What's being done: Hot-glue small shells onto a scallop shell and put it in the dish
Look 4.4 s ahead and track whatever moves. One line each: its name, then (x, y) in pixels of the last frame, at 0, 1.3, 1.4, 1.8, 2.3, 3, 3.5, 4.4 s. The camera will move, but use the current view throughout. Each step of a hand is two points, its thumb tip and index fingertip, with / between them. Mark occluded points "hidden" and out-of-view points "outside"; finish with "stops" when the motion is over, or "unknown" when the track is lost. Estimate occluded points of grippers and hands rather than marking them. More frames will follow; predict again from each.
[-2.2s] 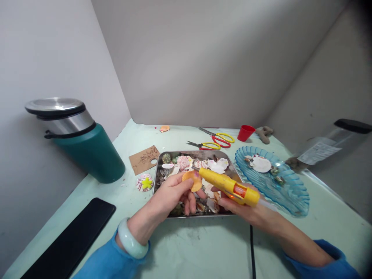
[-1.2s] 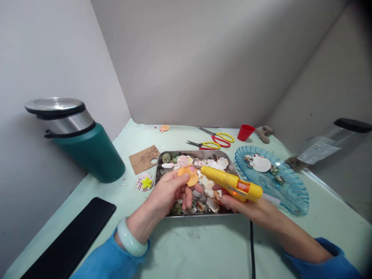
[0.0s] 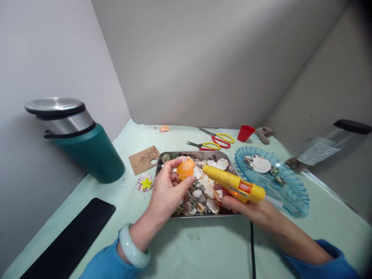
orange scallop shell: (186, 169) (195, 170) (198, 172) (197, 177) (195, 180) (194, 178) (187, 174) (190, 177)
left hand: (195, 175)/(184, 164) (198, 178)/(194, 164) (199, 178)/(200, 169) (193, 174)/(200, 177) (199, 179)/(200, 184) (197, 177)/(199, 181) (189, 168)/(188, 179) (198, 177)/(195, 177)
right hand: (221, 197)/(213, 191) (223, 194)/(215, 188) (223, 195)/(216, 189) (222, 198)/(216, 194) (220, 202)/(220, 205) (219, 192)/(220, 197) (220, 190)/(223, 195) (218, 191)/(218, 194)

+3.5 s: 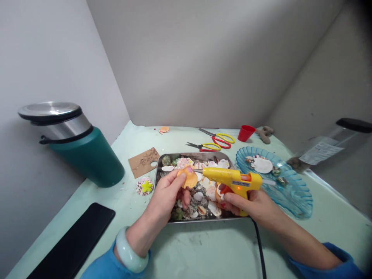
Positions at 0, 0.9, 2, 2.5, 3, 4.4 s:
orange scallop shell: (188, 177) (190, 180) (193, 186) (192, 182) (188, 183) (189, 181)
left hand: (190, 171)/(189, 183) (199, 180)/(196, 180) (200, 184)/(199, 188) (189, 185)/(196, 180) (193, 180)/(194, 189) (189, 176)/(192, 185)

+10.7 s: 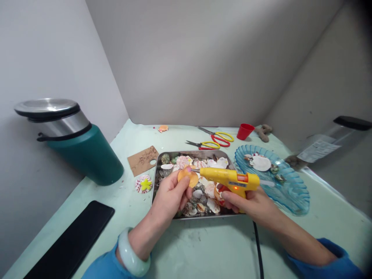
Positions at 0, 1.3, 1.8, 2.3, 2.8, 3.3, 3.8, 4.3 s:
orange scallop shell: (188, 177) (193, 182) (193, 181) (193, 181) (191, 180) (187, 177) (179, 171) (158, 160)
yellow hot glue gun: (231, 180) (230, 180) (231, 179) (231, 180) (230, 180) (231, 179) (230, 175) (212, 188)
left hand: (193, 174)/(189, 186) (198, 179)/(199, 185) (200, 179)/(196, 188) (201, 179)/(196, 188) (197, 178)/(196, 184) (193, 173)/(190, 184) (184, 169)/(184, 183) (165, 161)/(163, 167)
right hand: (220, 193)/(221, 198) (219, 192)/(222, 200) (220, 191)/(223, 199) (219, 191)/(223, 199) (219, 191)/(223, 200) (219, 191)/(223, 198) (219, 185)/(222, 194) (212, 193)/(216, 188)

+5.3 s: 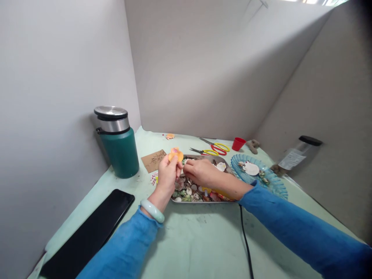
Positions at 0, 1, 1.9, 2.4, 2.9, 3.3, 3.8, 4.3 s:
orange scallop shell: (176, 156) (179, 157) (200, 173) stops
small patterned shell: hidden (188, 156) (198, 168) (198, 168) (198, 168) (198, 168) stops
left hand: (181, 154)/(180, 162) (183, 155)/(182, 161) (205, 170)/(203, 173) (205, 169)/(204, 175) (208, 171)/(206, 179) (207, 170)/(205, 179) (208, 170)/(205, 181) (206, 168)/(204, 176)
right hand: (187, 172)/(186, 174) (191, 160)/(189, 160) (210, 169)/(208, 170) (213, 167)/(209, 166) (212, 168)/(209, 168) (211, 168)/(208, 168) (212, 169)/(208, 168) (210, 170)/(209, 174)

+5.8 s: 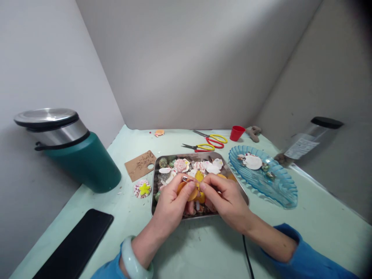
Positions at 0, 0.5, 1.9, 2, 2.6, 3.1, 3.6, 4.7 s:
orange scallop shell: (188, 190) (182, 183) (185, 185) (188, 187) (191, 191) (194, 188) (194, 189) (180, 181)
yellow hot glue gun: (200, 191) (200, 191) (227, 174) (227, 172) (229, 174) (229, 176) (230, 178) (228, 175)
left hand: (196, 182)/(197, 188) (187, 174)/(187, 181) (194, 177)/(190, 178) (197, 180)/(192, 180) (205, 184)/(195, 180) (193, 176)/(195, 179) (194, 177)/(192, 184) (188, 174)/(185, 178)
right hand: (201, 183)/(208, 198) (200, 184)/(205, 186) (209, 184)/(206, 176) (209, 183)/(208, 182) (206, 182)/(210, 173) (205, 183)/(209, 174) (206, 183)/(210, 175) (219, 186)/(209, 180)

